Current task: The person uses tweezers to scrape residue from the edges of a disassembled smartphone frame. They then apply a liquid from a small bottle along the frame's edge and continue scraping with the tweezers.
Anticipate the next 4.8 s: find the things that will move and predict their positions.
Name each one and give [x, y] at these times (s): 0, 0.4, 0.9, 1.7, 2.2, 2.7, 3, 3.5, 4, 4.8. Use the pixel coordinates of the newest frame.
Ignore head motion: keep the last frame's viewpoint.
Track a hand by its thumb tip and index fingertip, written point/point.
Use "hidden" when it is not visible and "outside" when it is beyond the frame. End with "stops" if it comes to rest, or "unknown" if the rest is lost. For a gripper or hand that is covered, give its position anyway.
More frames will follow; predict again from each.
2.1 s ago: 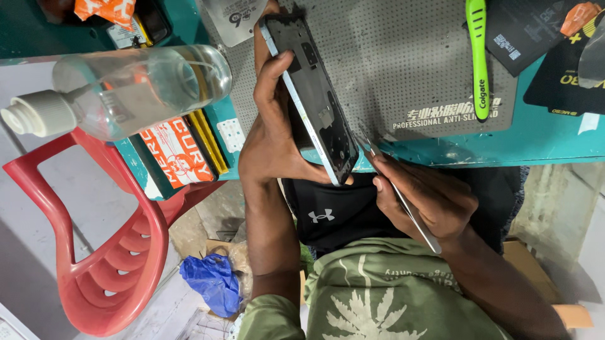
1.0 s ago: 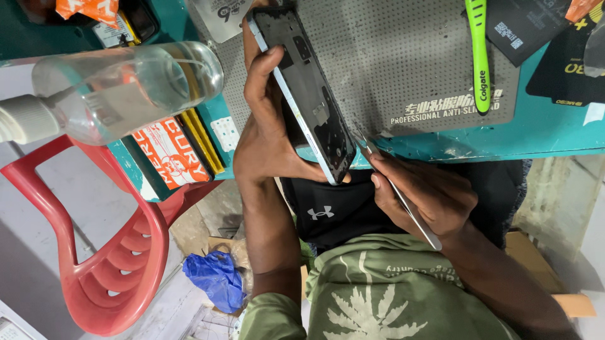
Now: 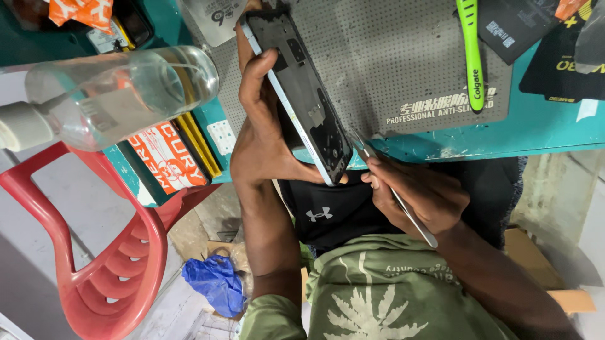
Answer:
left hand: [344, 177]/[264, 55] [346, 174]/[266, 54] [348, 177]/[270, 50] stops

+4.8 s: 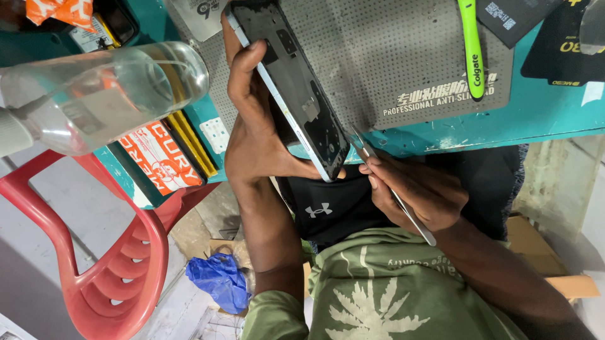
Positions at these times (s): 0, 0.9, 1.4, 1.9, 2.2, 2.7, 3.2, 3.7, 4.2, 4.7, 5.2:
metal tweezers: [389, 188] [381, 188] [391, 179] [391, 166] [397, 175] [391, 185] [385, 189] [381, 189] [391, 186] [386, 188] [384, 187]
right hand: [373, 171]/[373, 156] [368, 171]/[369, 155] [371, 165]/[371, 141] [372, 154]/[368, 132] [376, 163]/[377, 143] [377, 169]/[375, 156] [374, 171]/[370, 162] [365, 170]/[365, 160] [374, 167]/[375, 154] [374, 172]/[370, 159] [374, 169]/[369, 159]

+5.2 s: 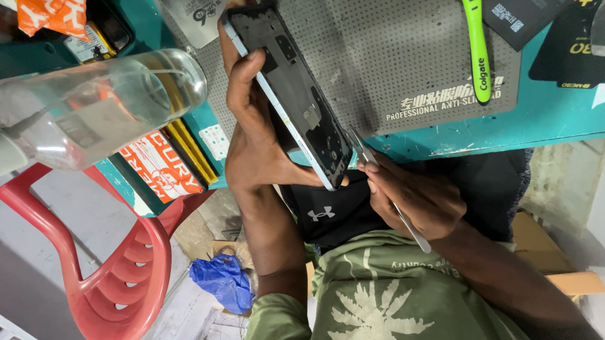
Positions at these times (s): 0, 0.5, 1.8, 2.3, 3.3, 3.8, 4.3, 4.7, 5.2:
metal tweezers: [386, 191] [387, 192] [385, 190] [384, 190] [384, 191] [383, 190] [397, 188] [413, 180] [396, 187]
right hand: [375, 172]/[371, 163] [375, 176]/[371, 165] [373, 174]/[369, 164] [371, 173]/[370, 166] [373, 175]/[370, 167] [370, 173]/[368, 166] [379, 171]/[379, 154] [387, 163]/[394, 139] [374, 165]/[373, 156]

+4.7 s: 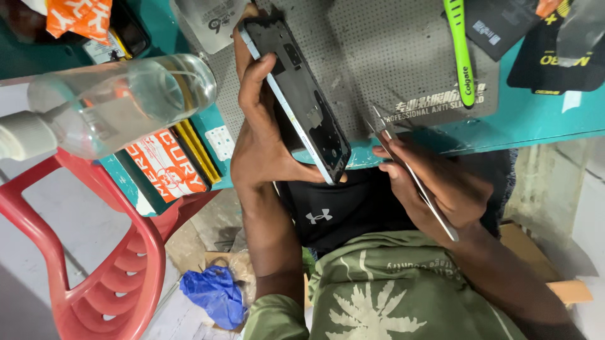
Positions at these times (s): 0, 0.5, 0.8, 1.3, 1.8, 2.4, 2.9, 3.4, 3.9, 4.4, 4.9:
disassembled smartphone frame: [296, 98] [297, 97] [298, 95] [305, 63] [306, 53] stops
metal tweezers: [411, 174] [395, 183] [400, 186] [416, 170] [409, 172] [402, 171] [400, 172] [399, 171] [398, 171] [394, 166] [396, 170]
left hand: [344, 175]/[265, 58] [344, 174]/[262, 57] [349, 174]/[263, 54] [352, 151]/[271, 7] [356, 144]/outside [355, 144]/outside [358, 144]/outside [356, 146]/outside [358, 144]/outside [359, 145]/outside [358, 141]/outside
right hand: [387, 160]/[394, 136] [375, 163]/[374, 153] [381, 169]/[383, 155] [390, 157]/[400, 136] [393, 156]/[394, 141] [389, 154]/[387, 141] [385, 154]/[384, 144] [386, 153]/[386, 143] [384, 150]/[383, 142] [381, 144]/[381, 136] [383, 151]/[381, 144]

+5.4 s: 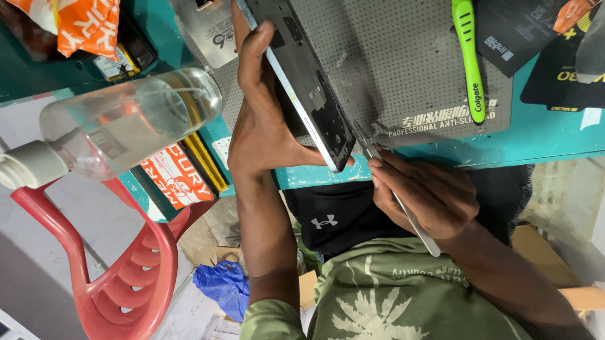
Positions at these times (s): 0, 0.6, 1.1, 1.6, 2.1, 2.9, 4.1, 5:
metal tweezers: [391, 190] [390, 190] [388, 189] [390, 190] [387, 188] [408, 179] [394, 186] [393, 187]
right hand: [381, 167]/[379, 161] [379, 169]/[377, 164] [377, 165]/[374, 160] [380, 166]/[376, 160] [375, 164]/[375, 159] [381, 156]/[385, 140] [381, 164]/[379, 154] [380, 163]/[377, 156]

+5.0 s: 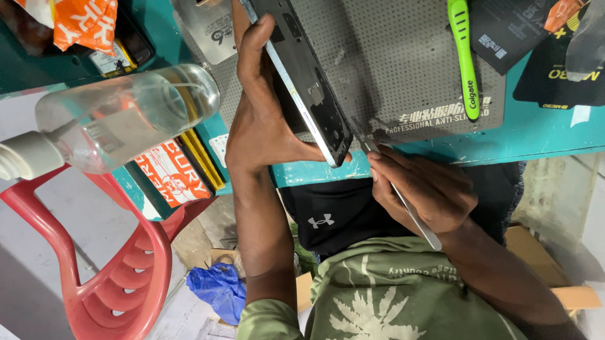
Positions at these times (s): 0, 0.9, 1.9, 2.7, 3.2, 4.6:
disassembled smartphone frame: [296, 69] [296, 68] [297, 69] [295, 71] [294, 69] [242, 263]
metal tweezers: [392, 184] [388, 184] [387, 182] [390, 185] [396, 181] [335, 162]
left hand: [349, 157]/[261, 20] [350, 159]/[260, 22] [351, 158]/[261, 24] [349, 159]/[259, 24] [348, 159]/[255, 28] [195, 308]/[150, 183]
right hand: [378, 161]/[376, 154] [375, 160]/[374, 155] [375, 157]/[373, 151] [378, 160]/[376, 153] [378, 160]/[381, 144] [364, 273]/[356, 262]

